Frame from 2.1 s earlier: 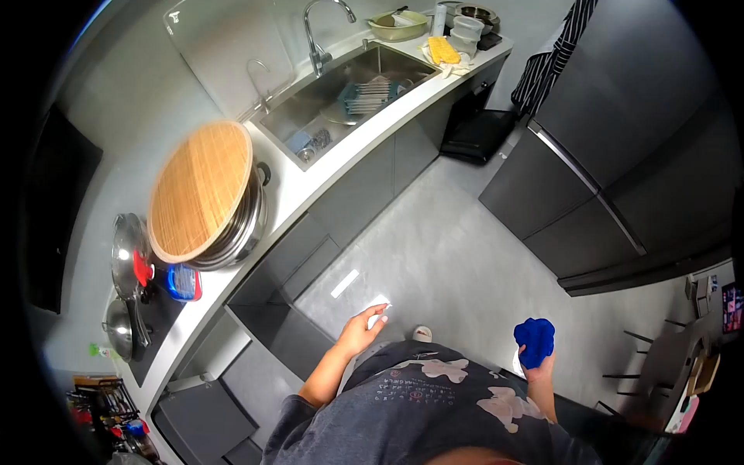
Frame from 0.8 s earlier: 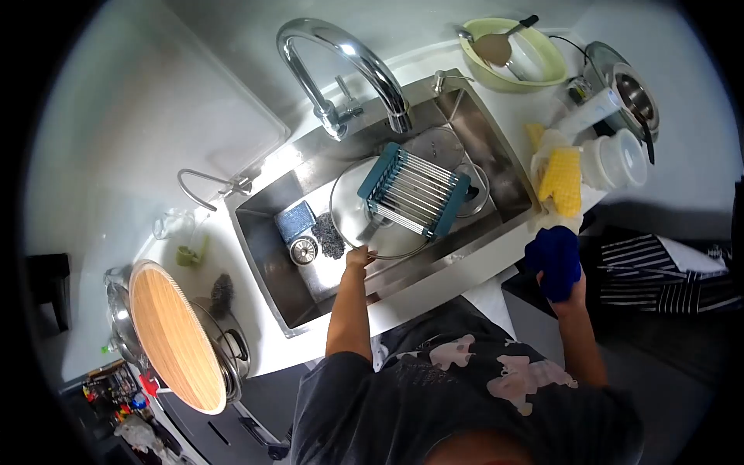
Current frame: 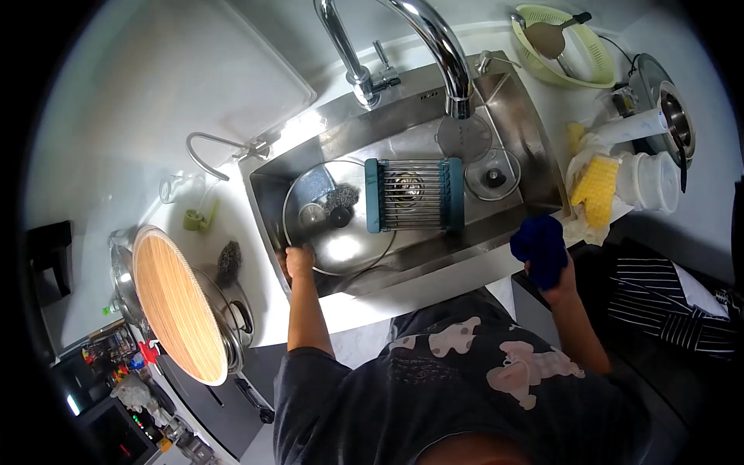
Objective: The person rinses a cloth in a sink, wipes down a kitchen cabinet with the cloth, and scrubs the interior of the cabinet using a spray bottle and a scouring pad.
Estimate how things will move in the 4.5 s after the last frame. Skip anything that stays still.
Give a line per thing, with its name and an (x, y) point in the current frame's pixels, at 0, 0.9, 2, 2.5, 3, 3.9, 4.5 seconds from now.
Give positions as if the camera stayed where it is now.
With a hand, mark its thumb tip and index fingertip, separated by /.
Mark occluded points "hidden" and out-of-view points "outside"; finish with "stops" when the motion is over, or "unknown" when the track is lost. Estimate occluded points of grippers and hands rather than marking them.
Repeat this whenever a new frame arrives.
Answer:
blue cloth: (541, 248) (530, 233) (464, 173) (449, 164) (450, 160) (452, 174) (452, 171)
teal and steel drain rack: (415, 195) (341, 192) (349, 187) stops
chrome faucet lever: (381, 56) (381, 56) (412, 62) hidden hidden (396, 58) (396, 58)
left hand: (303, 244)/(291, 248) (319, 225)/(303, 228) (425, 56)/(386, 42) (426, 149)/(424, 156) (433, 147)/(429, 149) (433, 163)/(427, 156) (440, 154)/(435, 147)
right hand: (561, 242)/(543, 231) (551, 222)/(533, 215) (478, 158)/(460, 157) (460, 152)/(445, 155) (454, 170)/(449, 163) (448, 154)/(444, 147) (450, 155)/(449, 151)

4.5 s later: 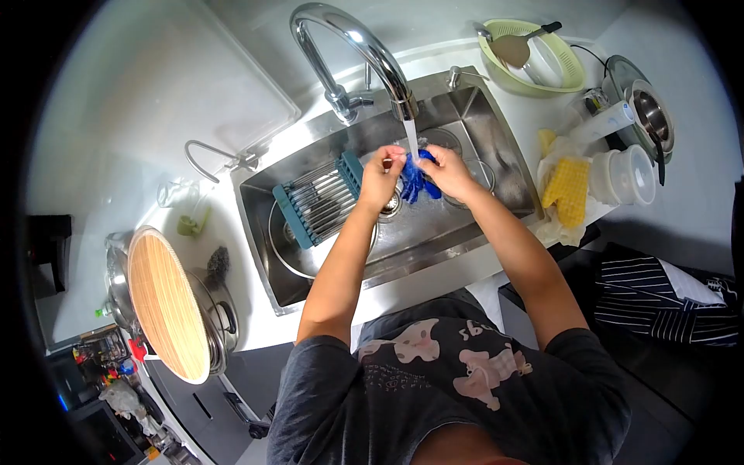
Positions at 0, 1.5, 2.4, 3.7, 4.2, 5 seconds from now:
blue cloth: (418, 177) (409, 187) (417, 179) (418, 189) (412, 180) (407, 166)
left hand: (407, 162)/(404, 156) (403, 176)/(405, 173) (409, 161)/(421, 165) (413, 184)/(406, 173) (405, 166)/(407, 159) (410, 165)/(423, 168)
right hand: (416, 162)/(416, 159) (437, 191)/(429, 171) (412, 188)/(417, 186) (410, 165)/(411, 170) (419, 170)/(416, 165) (402, 161)/(406, 156)

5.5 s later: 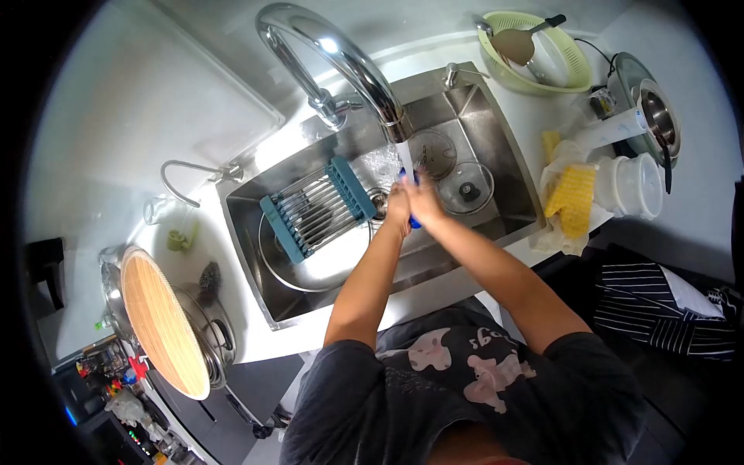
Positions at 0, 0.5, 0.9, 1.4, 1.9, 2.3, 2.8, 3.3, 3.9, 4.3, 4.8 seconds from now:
blue cloth: (410, 198) (414, 197) (409, 191) (408, 191) (412, 204) (408, 207) (405, 183) (401, 194) (402, 195) (412, 200) (412, 207)
left hand: (402, 184)/(409, 184) (400, 192)/(397, 184) (386, 172)/(389, 159) (386, 173)/(416, 174) (404, 179)/(417, 179) (402, 183)/(413, 190) (411, 201)/(396, 181) (389, 175)/(396, 162) (382, 167)/(417, 171) (400, 172)/(417, 172) (404, 178)/(420, 180)
right hand: (405, 179)/(411, 173) (408, 184)/(419, 187) (413, 175)/(413, 179) (412, 186)/(412, 191) (404, 167)/(405, 166) (406, 179)/(414, 170) (403, 186)/(404, 187) (415, 187)/(412, 181) (395, 217)/(406, 208) (399, 171)/(408, 162) (402, 175)/(410, 170)

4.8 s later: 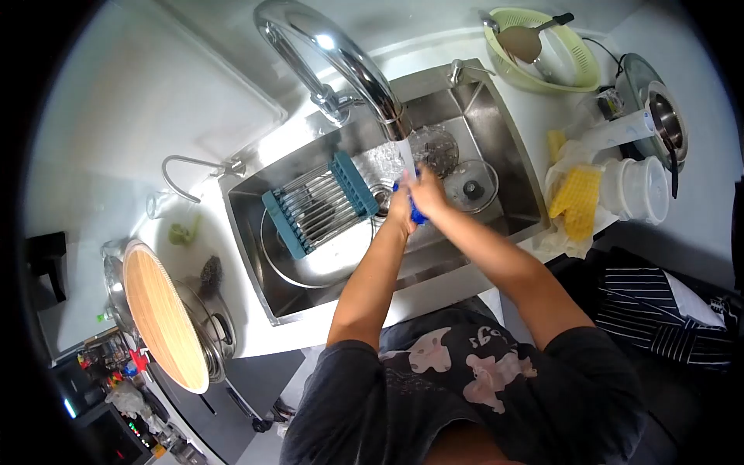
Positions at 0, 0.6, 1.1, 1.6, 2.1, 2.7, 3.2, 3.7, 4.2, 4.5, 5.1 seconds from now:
blue cloth: (414, 205) (406, 195) (423, 196) (405, 192) (420, 183) (419, 202) (409, 199) (406, 188) (398, 182) (411, 182) (408, 197)
left hand: (407, 175)/(423, 178) (391, 172)/(409, 178) (409, 193)/(395, 169) (397, 170)/(394, 164) (395, 174)/(414, 178) (409, 169)/(424, 171) (408, 173)/(416, 170) (403, 189)/(399, 166) (389, 168)/(386, 149) (394, 181)/(393, 180) (404, 168)/(420, 170)
right hand: (405, 172)/(413, 167) (421, 184)/(433, 176) (420, 167)/(420, 173) (407, 189)/(409, 176) (416, 168)/(411, 170) (405, 165)/(415, 161) (401, 164)/(411, 159) (397, 172)/(397, 174) (417, 185)/(419, 180) (409, 173)/(410, 172) (401, 176)/(408, 165)

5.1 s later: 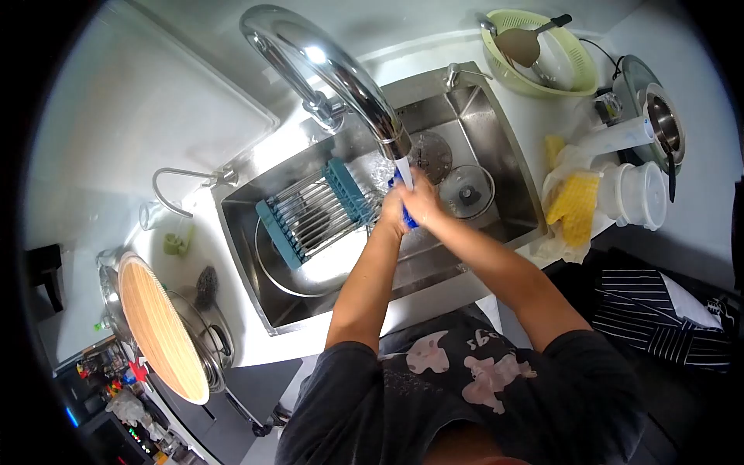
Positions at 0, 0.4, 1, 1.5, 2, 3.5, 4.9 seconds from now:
blue cloth: (405, 206) (415, 205) (416, 201) (409, 195) (413, 220) (413, 184) (408, 211)
left hand: (399, 175)/(416, 177) (403, 178)/(420, 181) (398, 180)/(405, 182) (404, 184)/(408, 180) (401, 179)/(404, 163) (384, 179)/(407, 182) (401, 181)/(416, 179)
right hand: (397, 185)/(404, 173) (396, 172)/(406, 170) (418, 169)/(430, 165) (408, 203)/(416, 190) (414, 220)/(415, 191) (421, 178)/(419, 172) (399, 175)/(404, 166)

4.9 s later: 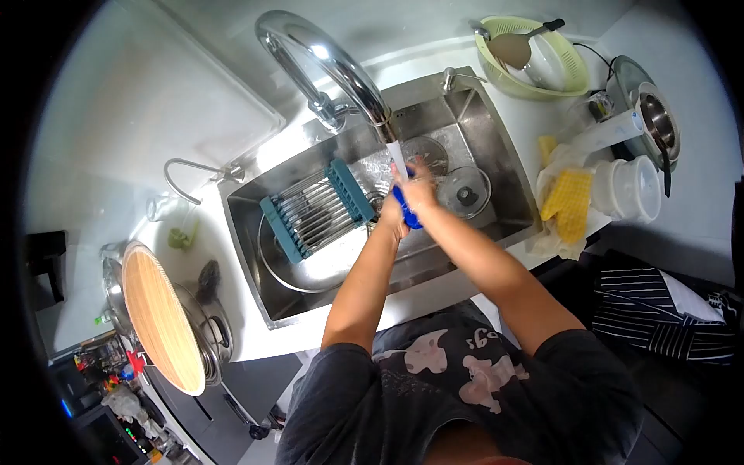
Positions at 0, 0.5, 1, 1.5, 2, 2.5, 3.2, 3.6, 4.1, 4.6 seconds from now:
blue cloth: (406, 207) (399, 198) (409, 191) (413, 192) (419, 186) (407, 197) (394, 194) (392, 194) (410, 186) (408, 192)
left hand: (398, 177)/(413, 176) (385, 179)/(393, 177) (398, 171)/(401, 179) (394, 198)/(397, 184) (407, 182)/(409, 176) (382, 175)/(414, 176) (388, 167)/(411, 173) (390, 172)/(408, 179) (399, 183)/(407, 193) (396, 182)/(395, 168)
right hand: (397, 172)/(402, 164) (405, 194)/(411, 188) (409, 196)/(413, 189) (421, 156)/(411, 160) (432, 193)/(444, 161) (399, 200)/(408, 188) (387, 196)/(398, 182) (383, 201)/(393, 186) (405, 207)/(407, 197) (405, 187)/(409, 180)

